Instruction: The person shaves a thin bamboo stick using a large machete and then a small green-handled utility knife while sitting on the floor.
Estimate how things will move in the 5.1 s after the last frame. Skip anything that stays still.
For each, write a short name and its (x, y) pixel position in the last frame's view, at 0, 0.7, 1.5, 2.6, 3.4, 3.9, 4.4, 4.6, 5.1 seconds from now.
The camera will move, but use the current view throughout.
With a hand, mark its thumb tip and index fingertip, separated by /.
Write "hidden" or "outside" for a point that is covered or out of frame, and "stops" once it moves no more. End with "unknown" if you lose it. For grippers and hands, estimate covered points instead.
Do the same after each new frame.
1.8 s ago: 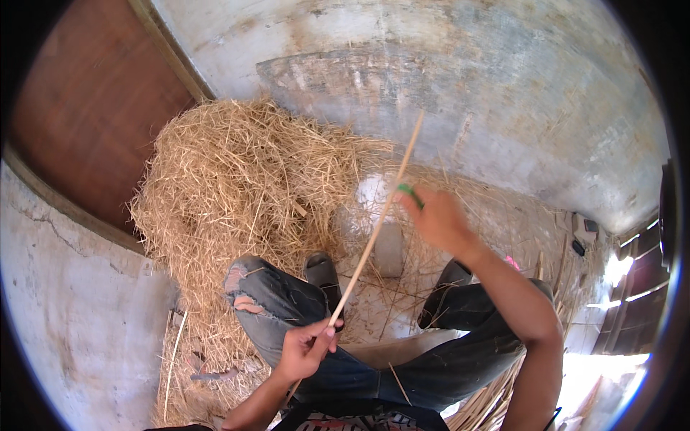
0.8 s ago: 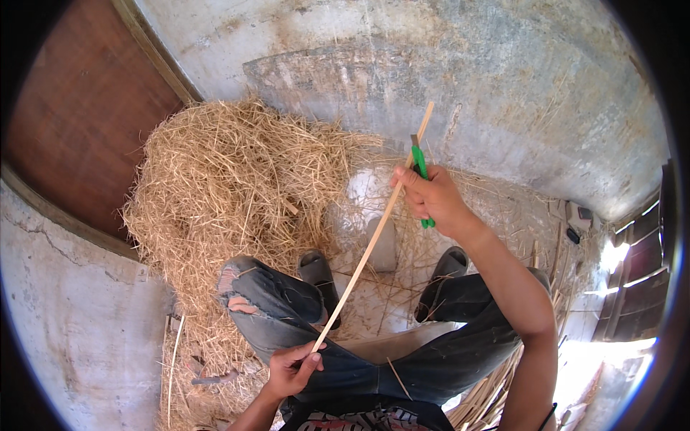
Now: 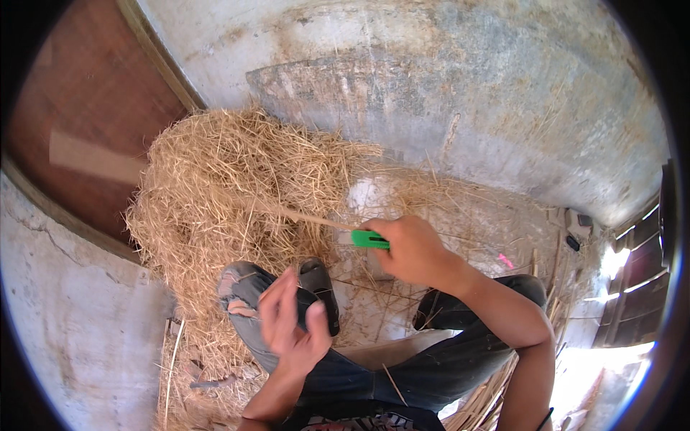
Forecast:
thin bamboo stick: (291, 213) (375, 185) (354, 173) (366, 182) (364, 206) (356, 206) (360, 232) (359, 220) (359, 215)
green-handled utility knife: (369, 239) (383, 233) (354, 264) (367, 241) (395, 190) (362, 249) (395, 201) (368, 245) (356, 269)
left hand: (316, 302)/(294, 275) (333, 306)/(336, 285) (327, 293)/(331, 271) (335, 306)/(335, 284) (334, 320)/(333, 299) (333, 310)/(333, 289) (329, 336)/(330, 318) (327, 328)/(327, 309) (330, 318)/(328, 299)
right hand: (373, 246)/(367, 235) (386, 229)/(381, 218) (345, 278)/(370, 268) (357, 252)/(380, 247) (389, 196)/(399, 206) (355, 254)/(372, 249) (389, 203)/(400, 218) (356, 255)/(380, 257) (349, 278)/(369, 271)

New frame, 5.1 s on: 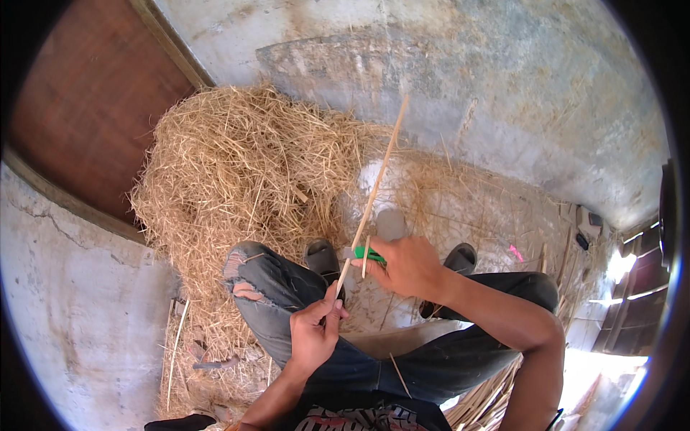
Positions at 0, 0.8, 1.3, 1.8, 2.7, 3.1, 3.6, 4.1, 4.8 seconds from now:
thin bamboo stick: (373, 197) (342, 208) (368, 159) (302, 219) (401, 174) (389, 160) (382, 180) (328, 218) (384, 179)
green-handled utility knife: (369, 254) (473, 129) (377, 232) (394, 224) (415, 204) (371, 247) (385, 215) (504, 133) (382, 225)
left hand: (339, 304)/(338, 285) (316, 321)/(316, 303) (363, 269)/(355, 246) (326, 272)/(316, 236) (346, 273)/(351, 275) (340, 268)/(347, 261) (332, 278)/(339, 276) (281, 334)/(290, 330) (330, 305)/(346, 301)
right hand: (361, 264)/(382, 257) (462, 126)/(467, 138) (354, 243)/(353, 234) (408, 228)/(396, 215) (404, 208)/(413, 198) (362, 259)/(384, 253) (377, 220)/(395, 217) (491, 130)/(495, 144) (357, 241)/(368, 242)

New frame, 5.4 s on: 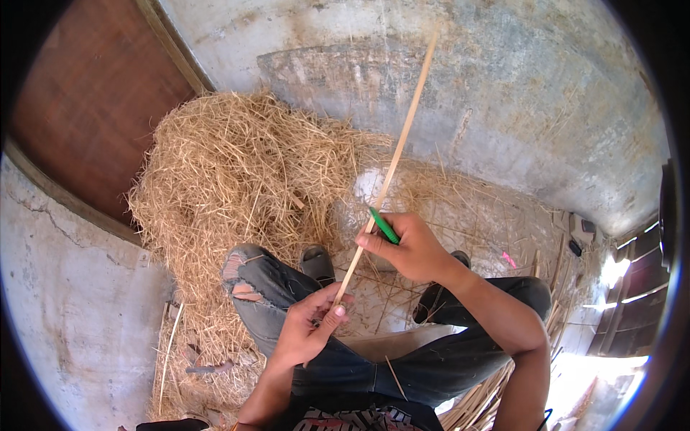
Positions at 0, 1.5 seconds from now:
thin bamboo stick: (385, 189) (372, 172)
green-handled utility knife: (383, 225) (364, 244)
left hand: (342, 309)/(345, 286) (328, 285)/(334, 276)

